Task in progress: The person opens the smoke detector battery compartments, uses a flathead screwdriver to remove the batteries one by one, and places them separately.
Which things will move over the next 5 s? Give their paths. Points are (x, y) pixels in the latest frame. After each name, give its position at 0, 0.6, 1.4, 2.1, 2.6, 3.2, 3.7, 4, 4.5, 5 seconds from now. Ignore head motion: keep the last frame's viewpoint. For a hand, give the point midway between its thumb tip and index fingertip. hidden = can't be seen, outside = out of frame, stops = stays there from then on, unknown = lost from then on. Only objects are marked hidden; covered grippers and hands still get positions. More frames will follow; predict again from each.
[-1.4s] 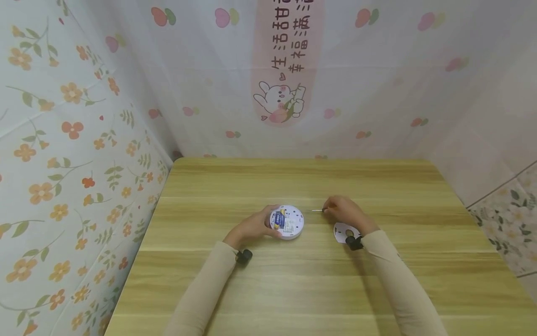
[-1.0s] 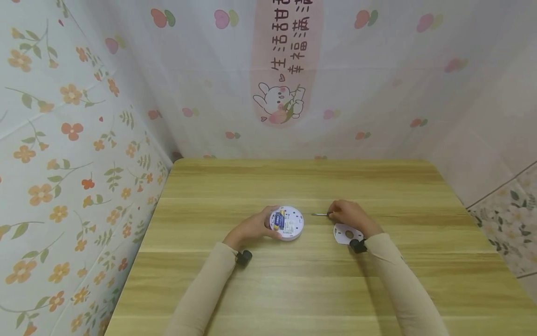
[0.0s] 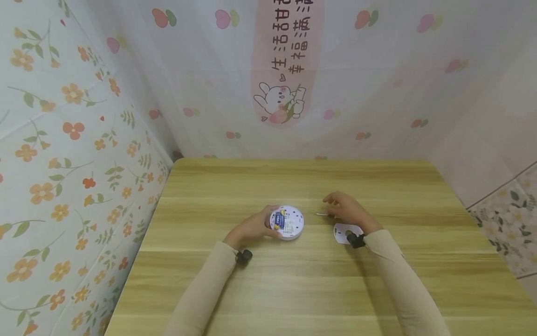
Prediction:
blue and yellow battery: (281, 218) (281, 218) (281, 218) (282, 219) (281, 217) (282, 216) (284, 212) (293, 209) (314, 217) (326, 227)
right hand: (328, 207) (306, 208) (288, 216) (285, 218) (284, 219) (284, 217) (285, 214) (293, 211) (317, 218) (330, 229)

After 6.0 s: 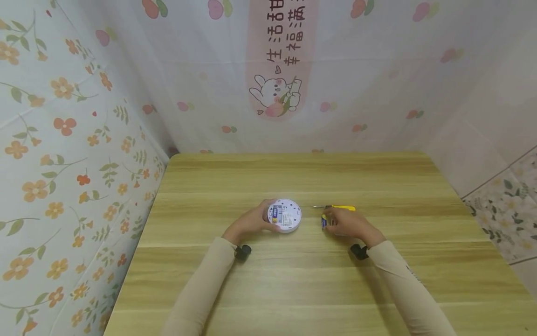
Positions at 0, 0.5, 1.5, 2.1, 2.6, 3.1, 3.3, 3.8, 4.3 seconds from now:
blue and yellow battery: (275, 213) (275, 213) (275, 214) (276, 213) (276, 212) (290, 208) (299, 207) (318, 217) (324, 221)
right hand: (329, 222) (322, 214) (282, 216) (279, 215) (280, 216) (293, 211) (302, 210) (322, 219) (329, 223)

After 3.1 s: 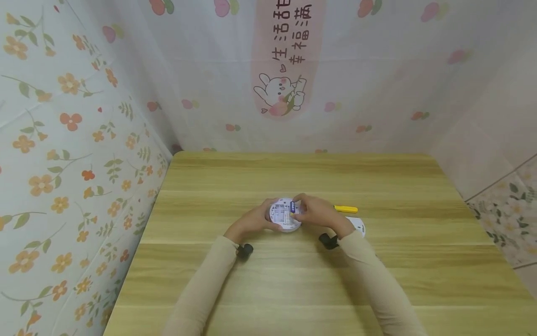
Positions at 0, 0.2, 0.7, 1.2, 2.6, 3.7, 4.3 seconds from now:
blue and yellow battery: (293, 207) (301, 207) (320, 217) (327, 221) (330, 221) hidden hidden
right hand: (295, 211) (305, 210) (324, 218) (331, 223) (330, 222) (304, 217) (304, 217)

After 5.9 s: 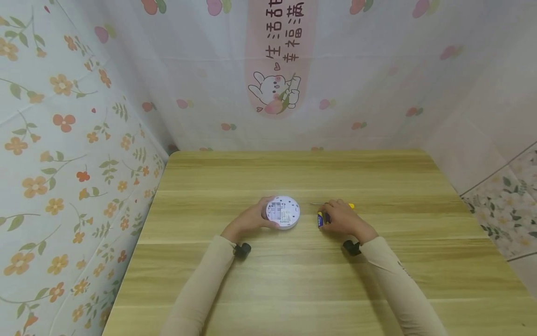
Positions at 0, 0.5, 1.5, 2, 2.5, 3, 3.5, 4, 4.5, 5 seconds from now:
white mounting cover plate: (351, 221) (351, 221) (351, 221) (351, 221) (351, 221) (351, 221) (351, 221) (351, 221) (351, 221) (340, 225)
right hand: (324, 221) (324, 220) (318, 220) (322, 220) (322, 220) (320, 221) (320, 220) (321, 218) (335, 217) (342, 223)

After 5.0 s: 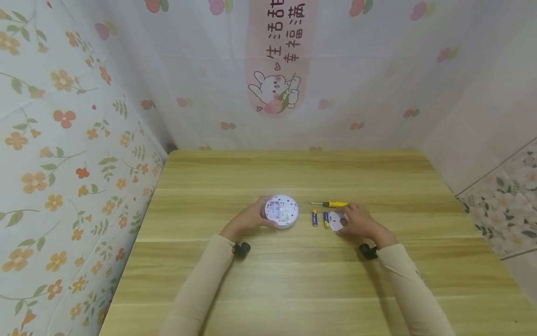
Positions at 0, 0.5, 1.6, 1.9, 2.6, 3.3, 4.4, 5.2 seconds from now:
white mounting cover plate: (341, 221) (341, 222) (314, 204) (297, 204) (279, 206) stops
right hand: (340, 222) (342, 224) (314, 206) (298, 206) (281, 210) stops

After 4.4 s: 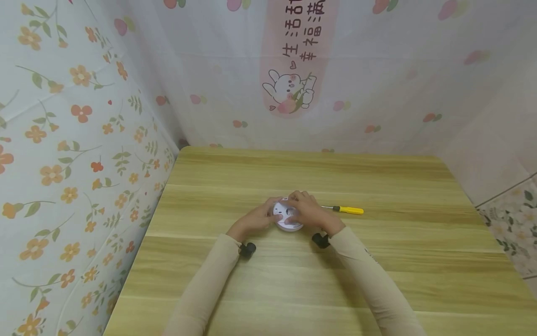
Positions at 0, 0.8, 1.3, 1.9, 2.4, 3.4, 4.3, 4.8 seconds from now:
right hand: (286, 212) (287, 213) (286, 214) (288, 214) (298, 214) (303, 217) stops

